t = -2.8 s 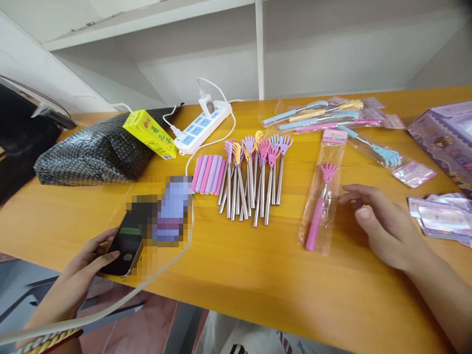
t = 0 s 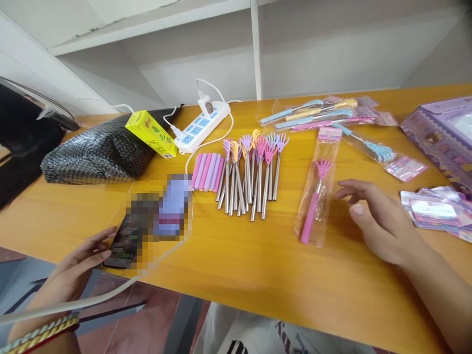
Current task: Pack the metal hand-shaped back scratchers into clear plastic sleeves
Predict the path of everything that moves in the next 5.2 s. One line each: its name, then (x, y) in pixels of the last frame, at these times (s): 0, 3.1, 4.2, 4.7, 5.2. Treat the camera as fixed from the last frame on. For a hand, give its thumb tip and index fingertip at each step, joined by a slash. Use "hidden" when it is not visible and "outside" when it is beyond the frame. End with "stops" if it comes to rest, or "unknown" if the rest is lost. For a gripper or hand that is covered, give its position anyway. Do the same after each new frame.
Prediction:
right hand: (348, 207)/(339, 186) (341, 178)/(341, 168) (321, 189)/(315, 177) (320, 191)/(312, 188) (320, 195)/(310, 200)

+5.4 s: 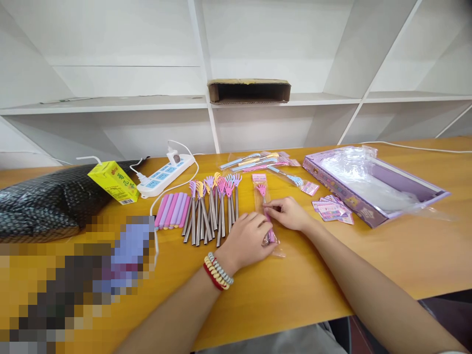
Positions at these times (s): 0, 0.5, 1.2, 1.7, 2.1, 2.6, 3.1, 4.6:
pink hand-shaped back scratcher: (266, 210) (264, 209) (269, 209) (278, 196) (289, 202) (275, 202) (277, 202) (292, 195)
clear plastic sleeve with pink header: (264, 206) (263, 205) (270, 201) (286, 185) (299, 189) (289, 183) (296, 187) (266, 218)
left hand: (276, 242)/(270, 233) (270, 234)/(260, 239) (269, 234)/(264, 238) (264, 220)/(259, 222) (262, 233)/(259, 238) (264, 225)/(260, 217) (266, 218)/(257, 224) outside
right hand: (268, 210)/(263, 212) (268, 209)/(261, 206) (264, 204)/(268, 210) (277, 193)/(279, 193) (305, 174)/(308, 181) (290, 180)/(289, 185) (302, 177)/(302, 180) (280, 193)/(281, 204)

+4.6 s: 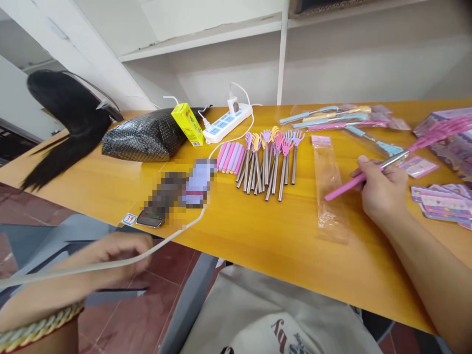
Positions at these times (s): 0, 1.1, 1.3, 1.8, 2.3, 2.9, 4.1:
pink hand-shaped back scratcher: (383, 165) (380, 163) (379, 163) (377, 164) stops
left hand: (147, 244)/(145, 248) (151, 211)/(149, 209) (152, 211)/(149, 209) (153, 211)/(148, 210) (149, 211)/(148, 208) (153, 212)/(149, 211) (148, 205)/(146, 206)

